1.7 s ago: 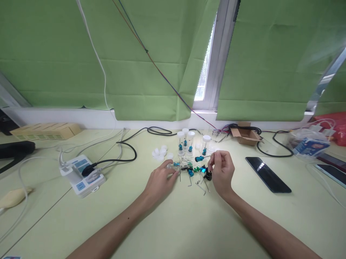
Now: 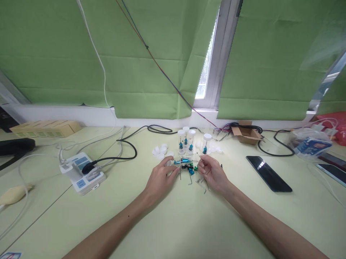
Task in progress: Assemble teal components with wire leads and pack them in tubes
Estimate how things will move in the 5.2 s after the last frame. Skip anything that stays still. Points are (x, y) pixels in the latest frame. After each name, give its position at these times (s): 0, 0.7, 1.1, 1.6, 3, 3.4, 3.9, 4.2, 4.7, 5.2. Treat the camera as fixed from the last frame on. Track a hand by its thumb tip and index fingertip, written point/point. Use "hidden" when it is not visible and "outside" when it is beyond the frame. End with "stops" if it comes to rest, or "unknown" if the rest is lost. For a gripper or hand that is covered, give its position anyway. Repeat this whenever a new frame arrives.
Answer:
teal component with wire lead: (185, 161) (184, 161) (184, 162) (185, 164) (180, 166) (178, 166) stops
left hand: (178, 167)/(180, 172) (179, 168)/(180, 173) (178, 168)/(179, 174) (179, 169)/(180, 175) (171, 167)/(174, 161) (170, 165)/(173, 159) stops
right hand: (201, 155)/(205, 163) (200, 158)/(205, 163) (200, 159)/(205, 164) (200, 161)/(205, 164) (193, 168)/(197, 173) (192, 170)/(196, 174) (193, 167)/(194, 168) (195, 164)/(192, 165) (194, 164)/(187, 164) (194, 166)/(187, 163)

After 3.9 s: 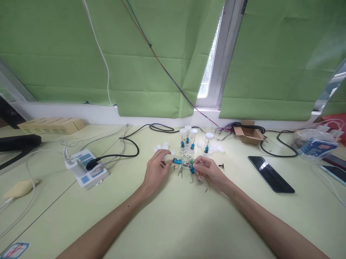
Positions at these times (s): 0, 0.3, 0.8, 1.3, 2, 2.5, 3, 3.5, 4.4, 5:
left hand: (170, 160)/(172, 155) (169, 160)/(172, 154) (171, 162)/(172, 156) (170, 162)/(173, 156) (172, 162)/(174, 157) (171, 163)/(174, 157) (171, 165)/(175, 159) (172, 165)/(176, 160) stops
right hand: (194, 165)/(196, 167) (197, 162)/(193, 164) (196, 162)/(188, 162) (195, 164)/(188, 161) (196, 165)/(189, 161) (195, 166)/(189, 162) (193, 166)/(188, 163) stops

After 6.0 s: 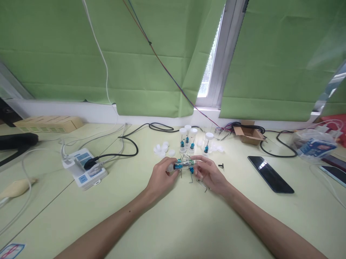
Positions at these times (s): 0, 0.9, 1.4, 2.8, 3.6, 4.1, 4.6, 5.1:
right hand: (196, 162)/(192, 159) (199, 156)/(193, 161) (198, 159)/(196, 159) (209, 153)/(205, 153) (201, 164)/(196, 161) (195, 169)/(193, 170) (192, 180)/(191, 184) (191, 178)/(191, 184)

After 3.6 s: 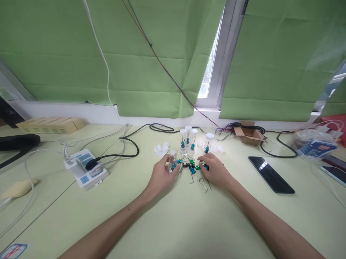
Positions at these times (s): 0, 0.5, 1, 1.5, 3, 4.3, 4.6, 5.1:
silver hex key: (192, 178) (192, 178) (191, 178) (190, 178) (187, 167) (184, 168) (182, 168) (177, 167)
left hand: (180, 165)/(174, 164) (180, 165)/(175, 165) (179, 165)/(176, 165) (179, 166)/(176, 166) (172, 167)/(176, 162) (176, 170)/(179, 164) stops
right hand: (202, 164)/(197, 162) (196, 169)/(194, 171) (193, 180)/(192, 185) (191, 178)/(192, 184) (197, 162)/(198, 167) (193, 165)/(194, 169) (193, 165)/(195, 168) (200, 158)/(200, 164)

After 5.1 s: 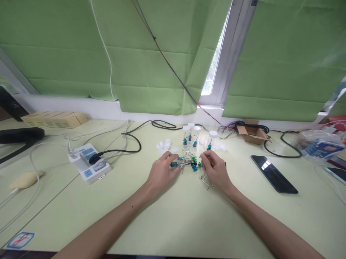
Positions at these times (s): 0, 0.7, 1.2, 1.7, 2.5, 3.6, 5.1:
clear plastic tube: (176, 163) (175, 160) (185, 168) (191, 171) stops
teal component with wire lead: (174, 164) (176, 163) (186, 172) (191, 174) stops
left hand: (178, 164)/(180, 158) (182, 160)/(177, 161) (192, 173)/(187, 161) (181, 166)/(182, 157) (170, 154)/(162, 138) (175, 155)/(170, 141) (173, 151)/(172, 144)
right hand: (202, 155)/(202, 162) (202, 156)/(201, 159) (193, 168)/(189, 162) (190, 171)/(190, 166) (189, 172)/(191, 168) stops

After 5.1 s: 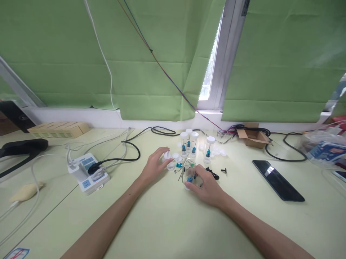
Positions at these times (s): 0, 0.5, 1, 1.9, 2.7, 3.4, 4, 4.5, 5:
clear plastic tube: (190, 177) (191, 179) (193, 180) (190, 181) (191, 182) stops
white tube cap: (167, 155) (173, 159) (173, 163) (174, 166) (171, 169) (171, 168) (172, 170) stops
left hand: (172, 158)/(171, 151) (174, 159)/(177, 156) (170, 157)/(174, 166) (172, 162)/(177, 168) (178, 164)/(178, 170) stops

